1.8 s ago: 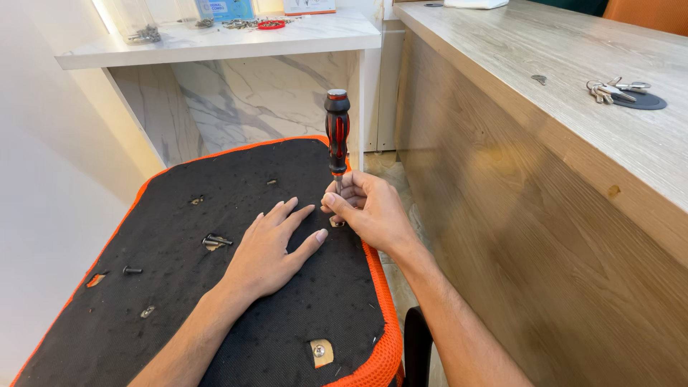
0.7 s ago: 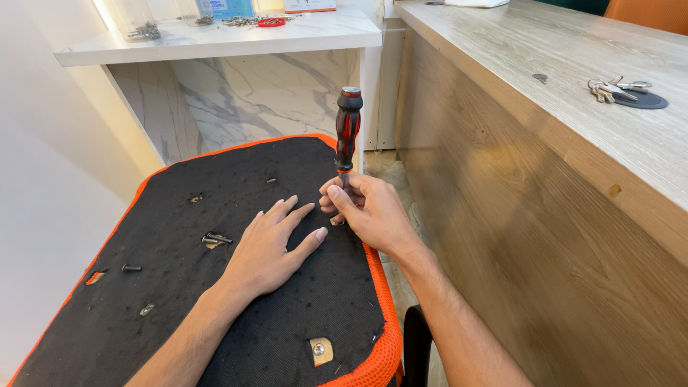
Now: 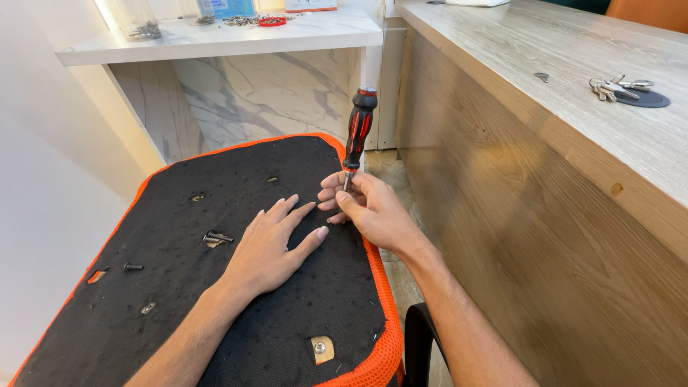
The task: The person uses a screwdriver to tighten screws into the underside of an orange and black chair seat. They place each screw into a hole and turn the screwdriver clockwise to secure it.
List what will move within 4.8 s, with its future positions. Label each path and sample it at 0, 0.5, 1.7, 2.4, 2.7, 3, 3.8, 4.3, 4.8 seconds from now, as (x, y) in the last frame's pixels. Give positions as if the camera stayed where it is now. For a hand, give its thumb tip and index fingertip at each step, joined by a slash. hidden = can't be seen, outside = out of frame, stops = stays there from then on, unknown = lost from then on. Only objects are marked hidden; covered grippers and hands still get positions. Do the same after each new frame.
red and black screwdriver: (355, 148) (340, 145) (341, 147) (347, 145) (344, 149) (356, 151) (343, 144) (339, 144) (332, 144)
right hand: (337, 192)/(325, 185) (331, 188)/(324, 188) (333, 195)/(326, 187) (337, 192)/(326, 187) (333, 199)/(344, 198) (342, 190)/(331, 178) (335, 196)/(340, 193) (333, 194)/(337, 188) (332, 188)/(327, 184)

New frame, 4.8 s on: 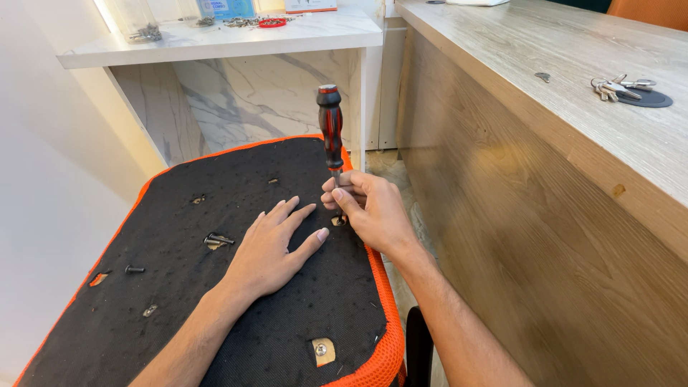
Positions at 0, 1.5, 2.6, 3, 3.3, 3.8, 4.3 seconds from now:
red and black screwdriver: (333, 146) (333, 147) (334, 149) (352, 147) (350, 147) (357, 148) (340, 146)
right hand: (333, 190)/(328, 186) (334, 191)/(325, 186) (334, 191)/(322, 185) (337, 187)/(330, 187) (337, 195)/(340, 196) (339, 194)/(344, 193) (336, 194)/(335, 188)

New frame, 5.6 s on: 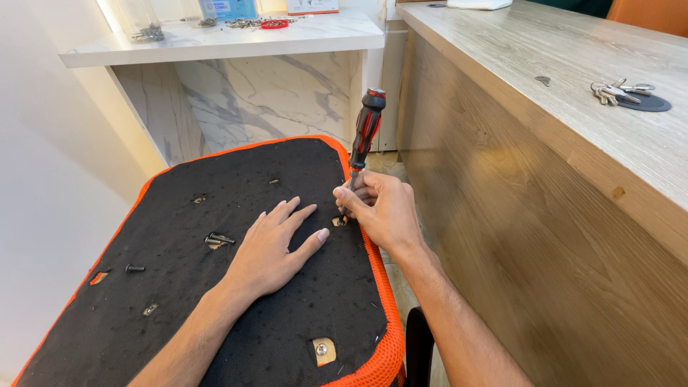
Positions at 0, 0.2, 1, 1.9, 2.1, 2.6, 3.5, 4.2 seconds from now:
red and black screwdriver: (361, 148) (363, 149) (347, 147) (357, 148) (349, 146) (339, 147) (355, 152) (345, 146)
right hand: (340, 192)/(344, 196) (345, 183)/(333, 183) (336, 197)/(349, 192) (342, 191)/(332, 182) (337, 196)/(338, 196) (339, 194)/(335, 188) (339, 186)/(329, 178) (338, 187)/(329, 187)

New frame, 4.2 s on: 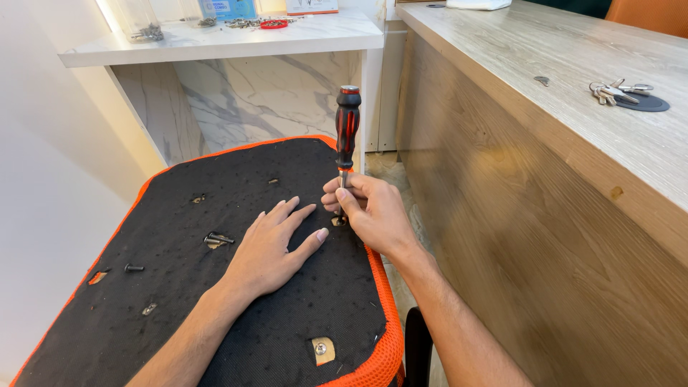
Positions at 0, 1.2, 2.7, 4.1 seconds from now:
red and black screwdriver: (345, 146) (354, 147) (349, 149) (303, 197)
left hand: (322, 237)/(306, 208) (321, 236)/(307, 208) (321, 237)/(307, 208) (322, 243)/(317, 217)
right hand: (338, 187)/(329, 187) (339, 189)/(342, 186) (338, 186)/(327, 184) (347, 167)/(329, 185)

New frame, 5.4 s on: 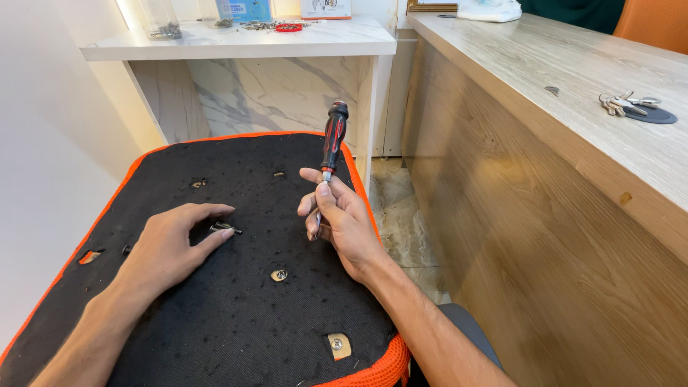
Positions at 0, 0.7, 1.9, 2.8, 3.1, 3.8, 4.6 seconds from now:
red and black screwdriver: (330, 158) (292, 166) (252, 153) (178, 143) (165, 152) (84, 156) (14, 193)
black screw: (127, 249) (127, 249) hidden (83, 235) (64, 237) (34, 252) (11, 270)
left hand: (231, 233)/(226, 210) (224, 232)/(216, 224) (144, 256)/(143, 247) (93, 246)/(91, 230) (76, 244)/(79, 230) (53, 261)/(50, 246) (36, 278)/(28, 265)
right hand: (320, 184)/(301, 174) (283, 172)/(273, 176) (240, 159)/(238, 166) (163, 146)/(166, 155) (150, 165)/(152, 167) (66, 174)/(77, 169) (1, 220)/(19, 192)

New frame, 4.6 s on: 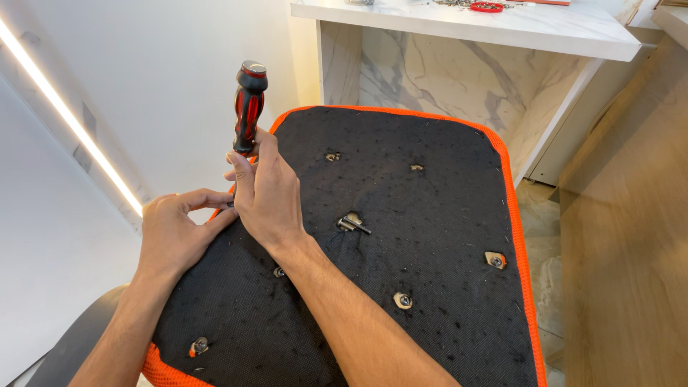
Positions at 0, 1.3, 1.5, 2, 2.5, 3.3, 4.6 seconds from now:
red and black screwdriver: (245, 134) (233, 129) (232, 130) (217, 131) (243, 128) (216, 131) (240, 132)
right hand: (233, 156)/(247, 134) (227, 160)/(223, 149) (223, 164)/(226, 161) (217, 172)/(224, 166) (233, 166)/(223, 164) (218, 171)/(226, 158) (227, 126)/(231, 47)

